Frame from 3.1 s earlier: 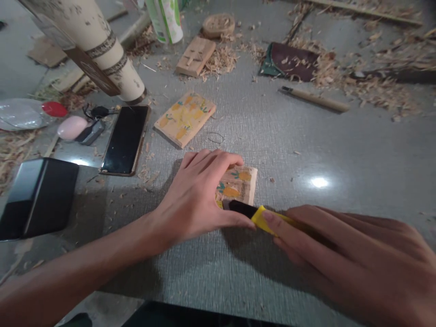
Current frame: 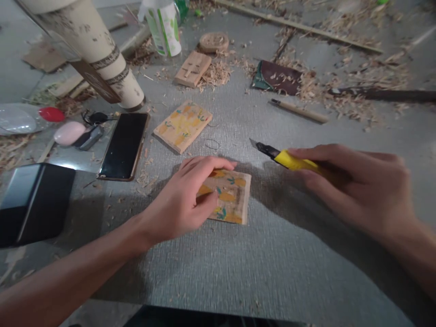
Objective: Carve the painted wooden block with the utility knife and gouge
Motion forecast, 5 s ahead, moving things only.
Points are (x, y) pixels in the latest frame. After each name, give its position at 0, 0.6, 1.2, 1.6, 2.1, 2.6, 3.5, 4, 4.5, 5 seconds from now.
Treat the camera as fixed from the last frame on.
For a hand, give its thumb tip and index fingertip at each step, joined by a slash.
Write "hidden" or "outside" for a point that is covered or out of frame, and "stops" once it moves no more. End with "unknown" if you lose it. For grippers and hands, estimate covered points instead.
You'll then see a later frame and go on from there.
yellow and black utility knife: (297, 163) (290, 165) (279, 208) (278, 215) (278, 213) (273, 215) (268, 217) (274, 217) (276, 215) (278, 210)
left hand: (214, 192)/(233, 172) (212, 198)/(233, 167) (253, 234)/(234, 165) (253, 227)/(234, 169) (240, 221)/(242, 165) (236, 224)/(243, 163) (214, 213)/(233, 159) (212, 209)/(231, 160) (214, 211)/(236, 161) (215, 216)/(234, 162)
right hand: (295, 170)/(289, 158) (282, 176)/(279, 156) (288, 211)/(273, 202) (283, 222)/(268, 209) (289, 216)/(259, 195) (291, 229)/(256, 199) (304, 234)/(256, 203) (290, 225)/(253, 203) (287, 220)/(253, 203) (279, 215)/(252, 196)

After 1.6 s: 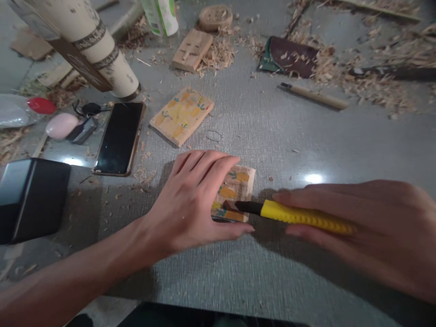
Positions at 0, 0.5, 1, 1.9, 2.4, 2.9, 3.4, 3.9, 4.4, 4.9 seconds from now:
yellow and black utility knife: (287, 214) (288, 212) (281, 214) (275, 215) (282, 217) (284, 214) (287, 209) (286, 207) (289, 207) (291, 217)
left hand: (259, 227)/(238, 163) (243, 219)/(246, 158) (239, 222)/(248, 156) (216, 210)/(237, 152) (214, 206)/(235, 153) (216, 209)/(241, 154) (217, 214)/(238, 155) (214, 210)/(239, 156) (216, 212)/(238, 157) (218, 211)/(237, 157)
right hand: (294, 223)/(275, 207) (299, 216)/(266, 192) (301, 230)/(262, 196) (315, 234)/(263, 200) (300, 225)/(259, 201) (297, 220)/(259, 201) (288, 214)/(257, 193) (289, 222)/(263, 195) (293, 222)/(266, 193) (296, 228)/(265, 202)

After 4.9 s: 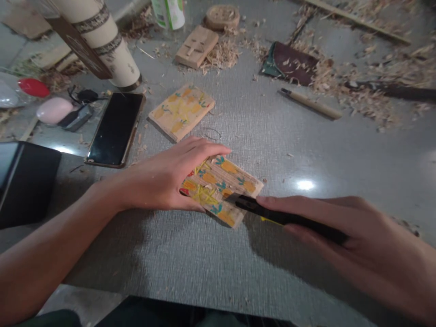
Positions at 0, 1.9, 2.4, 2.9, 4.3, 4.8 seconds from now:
yellow and black utility knife: (281, 217) (282, 217) (281, 221) (280, 205) (279, 199) (269, 217)
wooden block painted with orange fruit: (220, 188) (221, 187) (220, 187) (218, 177) stops
left hand: (211, 208)/(234, 156) (208, 204)/(238, 156) (211, 204)/(237, 157) (227, 216)/(226, 146) (232, 208)/(216, 159) (231, 208)/(215, 157)
right hand: (285, 228)/(257, 201) (274, 223)/(251, 199) (276, 234)/(251, 207) (286, 222)/(267, 192) (295, 213)/(272, 189) (280, 224)/(257, 200)

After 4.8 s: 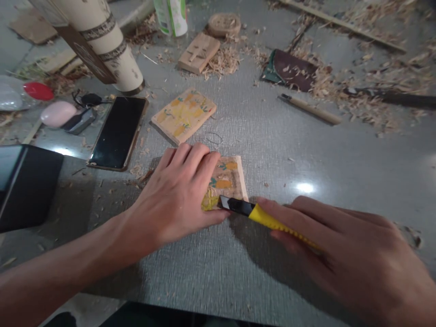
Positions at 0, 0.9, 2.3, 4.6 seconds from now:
yellow and black utility knife: (271, 222) (272, 224) (265, 225) (297, 190)
wooden block painted with orange fruit: (218, 183) (221, 183) (219, 182) (222, 192)
left hand: (233, 212)/(217, 161) (260, 218)/(231, 160) (248, 215)/(229, 162) (253, 223)/(231, 165)
right hand: (282, 229)/(259, 205) (287, 235)/(261, 208) (286, 233)/(261, 211) (310, 199)/(290, 178)

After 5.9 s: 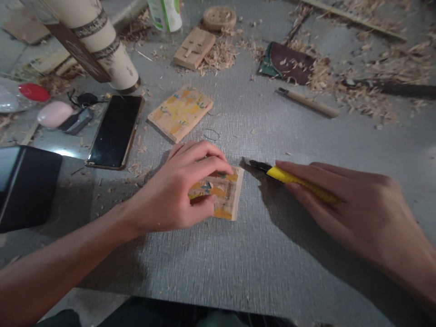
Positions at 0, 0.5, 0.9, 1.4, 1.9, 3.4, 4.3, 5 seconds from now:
yellow and black utility knife: (289, 178) (289, 178) (288, 178) (288, 178) (268, 224) (257, 227) (262, 225) (257, 229)
left hand: (210, 193)/(232, 178) (205, 192)/(215, 189) (200, 183)/(210, 189) (200, 177)/(201, 189) (255, 247)/(233, 156) (255, 224)/(231, 168) (255, 226)/(232, 167) (255, 228)/(232, 170)
right hand: (293, 185)/(276, 165) (294, 186)/(276, 165) (294, 186)/(277, 165) (293, 185)/(278, 165) (292, 231)/(261, 210) (287, 264)/(255, 224) (284, 234)/(252, 211) (285, 246)/(250, 221)

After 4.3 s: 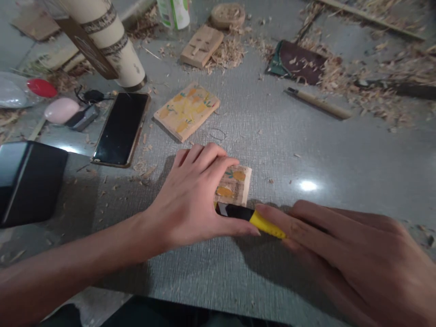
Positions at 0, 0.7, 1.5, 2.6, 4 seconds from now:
right hand: (294, 238)/(260, 213) (294, 251)/(258, 224) (286, 245)/(260, 219) (286, 228)/(255, 206) (285, 250)/(256, 219)

